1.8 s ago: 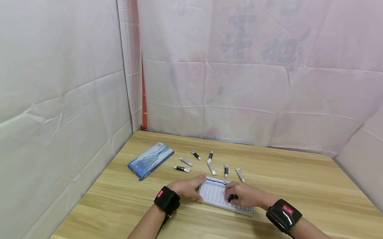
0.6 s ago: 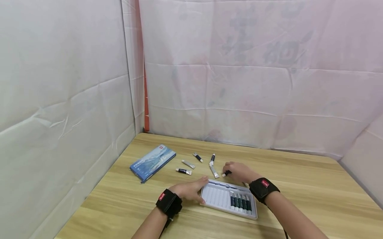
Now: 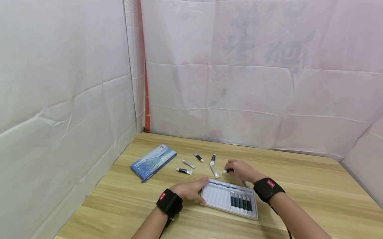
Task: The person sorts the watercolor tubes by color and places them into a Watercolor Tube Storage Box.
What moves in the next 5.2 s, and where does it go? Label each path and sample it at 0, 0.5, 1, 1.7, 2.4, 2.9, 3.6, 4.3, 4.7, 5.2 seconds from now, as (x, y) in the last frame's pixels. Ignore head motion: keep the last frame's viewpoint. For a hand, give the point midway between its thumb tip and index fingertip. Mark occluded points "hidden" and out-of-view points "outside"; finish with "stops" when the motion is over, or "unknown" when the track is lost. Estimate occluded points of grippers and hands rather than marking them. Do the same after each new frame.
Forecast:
dark teal watercolor tube: (229, 171) (229, 170) (227, 177) (227, 191) (228, 201) stops
right hand: (233, 174) (233, 175) (230, 183) (231, 196) (234, 206) (234, 209) (234, 209) (221, 161) stops

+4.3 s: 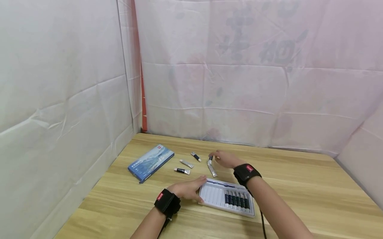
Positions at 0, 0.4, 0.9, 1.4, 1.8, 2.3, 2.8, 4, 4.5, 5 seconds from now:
dark blue watercolor tube: (211, 159) (209, 159) (211, 160) (215, 160) (217, 167) (214, 178) (219, 190) (223, 198) stops
right hand: (218, 160) (219, 162) (218, 161) (222, 163) (223, 170) (221, 181) (224, 193) (228, 204) (228, 207) (225, 196)

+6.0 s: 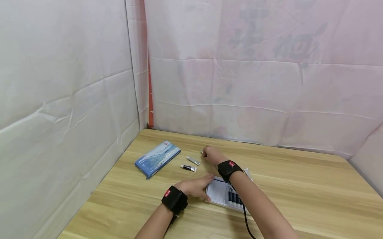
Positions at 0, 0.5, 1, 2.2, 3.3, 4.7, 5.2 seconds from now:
dark blue watercolor tube: (204, 154) (206, 158) (202, 160) (208, 160) (224, 184) (227, 195) (227, 196)
right hand: (210, 157) (210, 159) (209, 163) (215, 162) (231, 188) (232, 195) (231, 200)

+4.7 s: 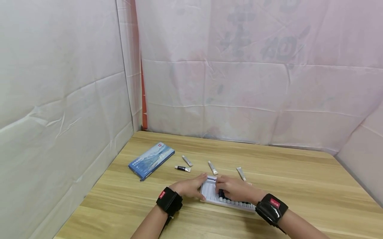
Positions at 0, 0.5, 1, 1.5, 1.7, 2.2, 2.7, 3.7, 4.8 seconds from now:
dark purple watercolor tube: (183, 169) (183, 169) (183, 169) (183, 169) (183, 169) (183, 169) (182, 168) (189, 159) (211, 175)
right hand: (225, 194) (225, 198) (225, 199) (226, 200) (225, 201) (200, 168) (184, 169) (193, 161) (214, 179)

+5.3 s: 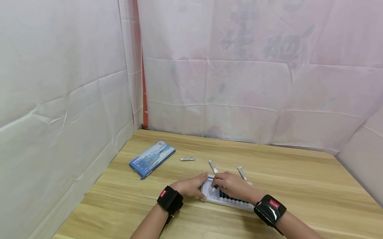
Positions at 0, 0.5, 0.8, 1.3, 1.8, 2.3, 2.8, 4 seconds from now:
dark purple watercolor tube: (216, 186) (217, 194) (218, 193) (217, 194) (217, 191) stops
silver-white watercolor tube: (242, 173) (242, 173) (242, 173) (242, 173) (242, 173) (242, 172) (238, 170) (222, 175)
right hand: (221, 191) (223, 196) (223, 199) (223, 199) (245, 164) (248, 176) (242, 173) (226, 181)

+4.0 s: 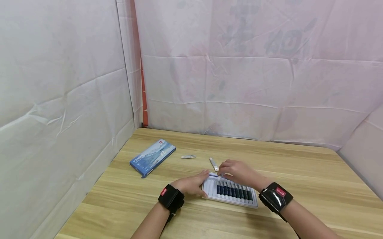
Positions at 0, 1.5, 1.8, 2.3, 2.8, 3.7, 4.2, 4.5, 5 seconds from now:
silver-white watercolor tube: (223, 173) (214, 190) (214, 188) (214, 188) (214, 188) (214, 188) (214, 188) (214, 188) hidden
silver-white watercolor tube: (214, 164) (214, 164) (214, 164) (214, 164) (214, 163) (215, 172) (214, 178) (213, 182) (210, 189)
right hand: (227, 179) (219, 195) (219, 182) (220, 164) (222, 166) (224, 175) (220, 182) (219, 186) (215, 191)

